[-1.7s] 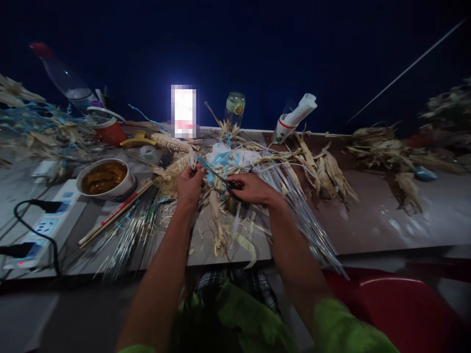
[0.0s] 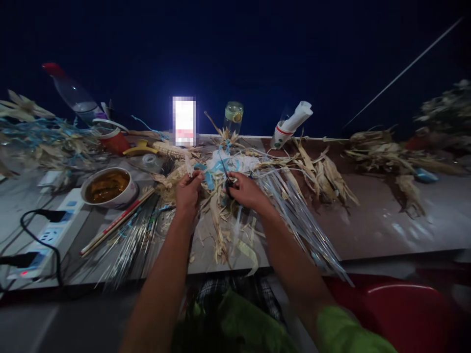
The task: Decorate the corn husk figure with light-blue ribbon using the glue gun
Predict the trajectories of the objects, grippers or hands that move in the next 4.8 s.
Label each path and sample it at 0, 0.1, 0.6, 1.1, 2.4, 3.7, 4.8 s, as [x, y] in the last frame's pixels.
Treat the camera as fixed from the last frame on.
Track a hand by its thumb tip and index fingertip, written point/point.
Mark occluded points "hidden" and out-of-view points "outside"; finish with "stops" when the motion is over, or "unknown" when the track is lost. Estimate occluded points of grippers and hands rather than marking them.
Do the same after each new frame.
black-handled scissors: [227, 177] [226, 178] [220, 199] stops
small corn husk petal figure: [190, 168] [190, 168] [204, 172] [206, 166] [197, 172] [167, 166] [211, 167]
left hand: [204, 175]/[200, 174] [204, 175]/[201, 173] [212, 178]/[209, 180] [207, 172]/[213, 175] [203, 179]/[202, 174] [176, 168]/[176, 166] [217, 177]/[213, 177]
right hand: [224, 189]/[223, 179] [222, 190]/[219, 184] [211, 175]/[211, 173] [222, 168]/[224, 174] [220, 174]/[215, 174] [209, 181]/[209, 182] [226, 166]/[229, 169]

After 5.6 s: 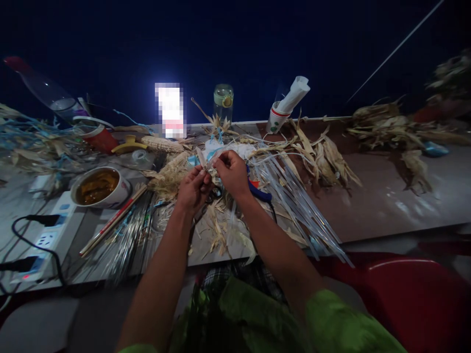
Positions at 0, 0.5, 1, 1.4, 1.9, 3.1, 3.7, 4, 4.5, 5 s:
small corn husk petal figure: [202, 161] [203, 162] [206, 167] [206, 168] [204, 168] [197, 167] [190, 165] [192, 160] [201, 160] [201, 160]
left hand: [208, 171]/[205, 171] [209, 171]/[206, 173] [209, 171]/[206, 174] [209, 170]/[209, 174] [206, 168]/[205, 174] [200, 169]/[199, 176] [192, 168]/[192, 175] [198, 169]/[197, 173] [205, 173]/[204, 172] [205, 173]/[203, 173]
right hand: [215, 158]/[218, 161] [213, 160]/[216, 162] [211, 162]/[216, 164] [209, 162]/[215, 165] [206, 164]/[212, 168] [208, 165]/[210, 162] [193, 166]/[195, 169] [200, 159]/[202, 168] [206, 160]/[211, 168] [204, 161]/[211, 169]

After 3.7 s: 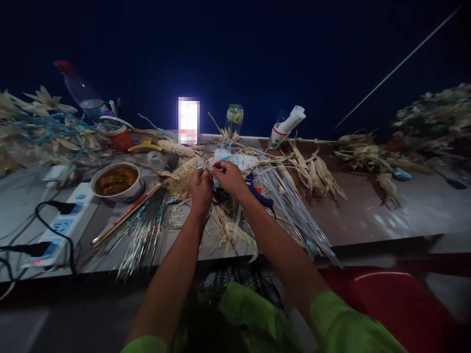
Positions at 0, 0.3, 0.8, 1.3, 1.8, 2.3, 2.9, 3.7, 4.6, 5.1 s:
blue hot glue gun: [257, 192] [257, 192] [257, 192] [257, 192] hidden hidden [251, 187] [272, 171] [245, 181] [244, 179]
small corn husk petal figure: [208, 167] [210, 162] [219, 162] [219, 163] [212, 164] [203, 157] [206, 158] stops
left hand: [210, 170]/[208, 175] [216, 170]/[213, 174] [222, 174]/[220, 174] [222, 174]/[218, 175] [217, 171]/[215, 174] [205, 168]/[205, 171] [207, 169]/[207, 171] [208, 169]/[206, 171] [210, 169]/[207, 171] [212, 170]/[209, 172]
right hand: [212, 167]/[212, 170] [217, 162]/[218, 170] [223, 163]/[226, 171] [222, 164]/[227, 171] [232, 171]/[228, 171] [230, 180]/[227, 181] [256, 191]/[256, 181] [269, 181]/[264, 172] [235, 191]/[231, 185] [234, 186]/[229, 182]

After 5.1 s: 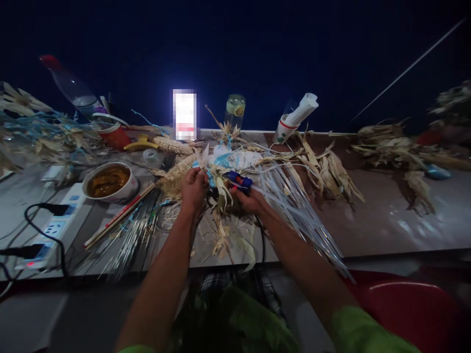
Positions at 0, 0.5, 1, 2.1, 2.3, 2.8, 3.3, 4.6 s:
blue hot glue gun: [239, 181] [237, 183] [237, 182] [237, 182] [238, 182] [236, 183] [240, 181] [253, 173]
right hand: [229, 189]/[225, 184] [227, 191]/[224, 186] [228, 190]/[225, 187] [227, 191]/[225, 189] [229, 189]/[227, 189] [227, 190]/[225, 189] [229, 188]/[227, 187] [251, 180]/[258, 176]

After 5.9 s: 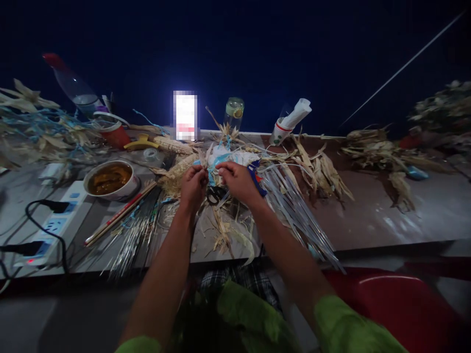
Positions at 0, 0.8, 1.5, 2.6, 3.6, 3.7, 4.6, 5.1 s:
black-handled scissors: [214, 192] [214, 192] [214, 192] [215, 182] [231, 152] [233, 152] [245, 154] [257, 168]
small corn husk petal figure: [204, 161] [202, 155] [200, 156] hidden [214, 159] [218, 159] [213, 163] [216, 166]
right hand: [221, 169]/[215, 168] [223, 166]/[231, 168] [232, 158]/[229, 169] [219, 190]/[216, 181] [223, 155]/[225, 145] [223, 154]/[226, 146] [234, 164]/[235, 151] [258, 181]/[250, 173]

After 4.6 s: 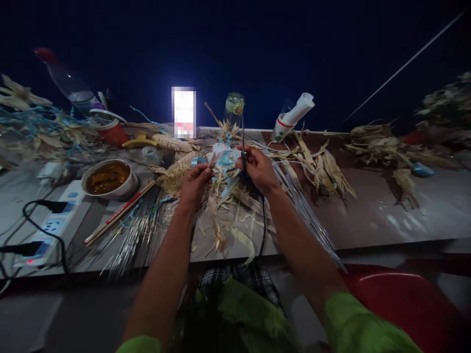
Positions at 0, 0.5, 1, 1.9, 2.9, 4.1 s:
black-handled scissors: [244, 152] [255, 167] [273, 172] [272, 181] [266, 182] [223, 176]
small corn husk petal figure: [212, 162] [214, 165] [219, 171] [225, 176] [225, 175] [200, 156]
left hand: [212, 170]/[211, 168] [213, 171]/[210, 171] [212, 172]/[215, 172] [216, 174]/[220, 175] [217, 174]/[220, 176] [198, 166]/[197, 163]
right hand: [233, 163]/[234, 149] [258, 180]/[249, 172] [279, 181]/[263, 178] [285, 188]/[266, 191] [276, 188]/[260, 191] [225, 188]/[229, 183]

